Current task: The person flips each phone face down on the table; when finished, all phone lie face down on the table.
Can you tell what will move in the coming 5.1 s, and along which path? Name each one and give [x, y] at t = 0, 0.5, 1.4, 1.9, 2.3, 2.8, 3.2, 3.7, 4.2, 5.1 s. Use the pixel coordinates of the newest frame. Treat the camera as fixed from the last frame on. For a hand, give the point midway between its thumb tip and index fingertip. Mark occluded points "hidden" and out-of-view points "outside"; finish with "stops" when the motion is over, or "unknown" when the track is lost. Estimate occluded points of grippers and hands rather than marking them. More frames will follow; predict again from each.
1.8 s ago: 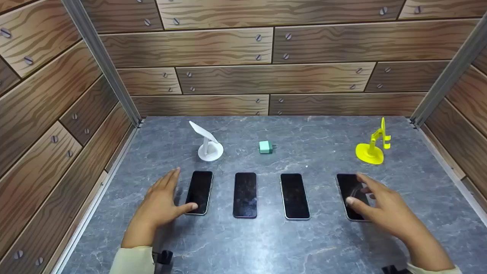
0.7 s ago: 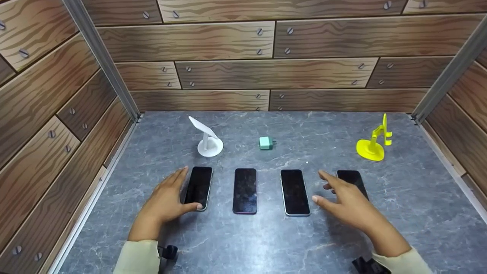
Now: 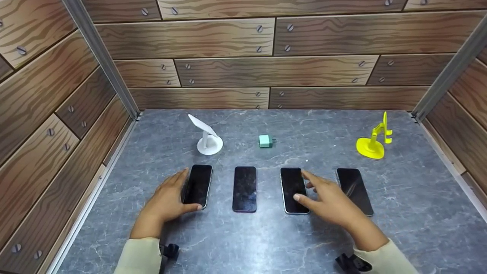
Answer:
right hand: [303, 183] [294, 185] [266, 188] [256, 187] [246, 187] [234, 190] [227, 194] [220, 197] [214, 197] [215, 188]

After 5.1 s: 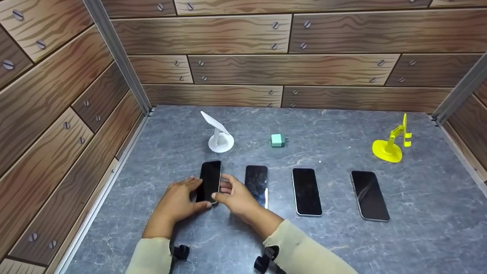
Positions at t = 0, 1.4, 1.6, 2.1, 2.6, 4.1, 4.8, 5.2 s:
mint green smartphone: [209, 183] [210, 182] [209, 181] [206, 188] [204, 188] [193, 190] [198, 187] [199, 187]
left hand: [215, 192] [213, 187] [213, 181] [212, 162] [210, 169] [194, 169] [199, 166] [201, 166]
right hand: [225, 187] [225, 194] [226, 192] [224, 191] [221, 192] [216, 198] [217, 200] [219, 203]

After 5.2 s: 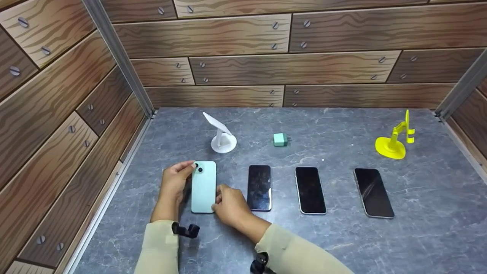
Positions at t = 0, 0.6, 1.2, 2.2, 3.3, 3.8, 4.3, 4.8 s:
left hand: [205, 166] [204, 169] [204, 172] [205, 175] [206, 176] [206, 176] [206, 176] [207, 172]
right hand: [223, 203] [222, 201] [221, 197] [218, 198] [255, 191] [277, 193] [274, 197] [274, 197]

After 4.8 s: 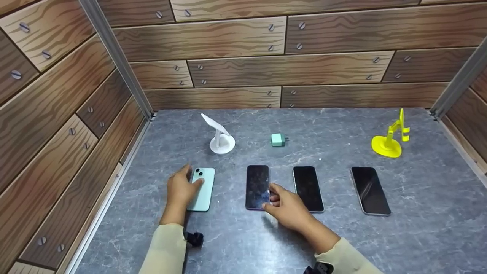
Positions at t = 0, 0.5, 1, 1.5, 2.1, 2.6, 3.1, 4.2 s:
left hand: [206, 173] [249, 188] [257, 196] [258, 196] [257, 196] [258, 195] [258, 161] [259, 167]
right hand: [272, 196] [273, 198] [272, 198] [272, 194] [271, 199] [271, 202] [269, 198] [263, 201]

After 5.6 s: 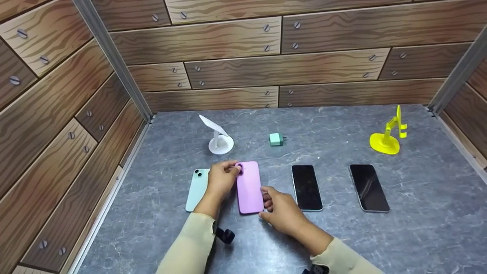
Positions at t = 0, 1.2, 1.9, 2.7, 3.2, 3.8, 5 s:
left hand: [247, 168] [248, 174] [249, 182] [249, 185] stops
right hand: [267, 203] [268, 198] [268, 199] [267, 203] [268, 202] [268, 202] [316, 186]

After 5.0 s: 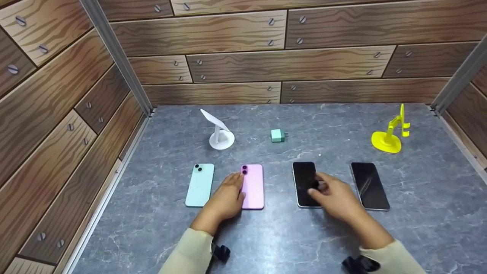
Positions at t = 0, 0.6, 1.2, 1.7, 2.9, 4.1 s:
left hand: [250, 185] [251, 185] [268, 182] [305, 191] stops
right hand: [317, 183] [322, 190] [322, 191] [322, 191] [324, 189] [325, 198]

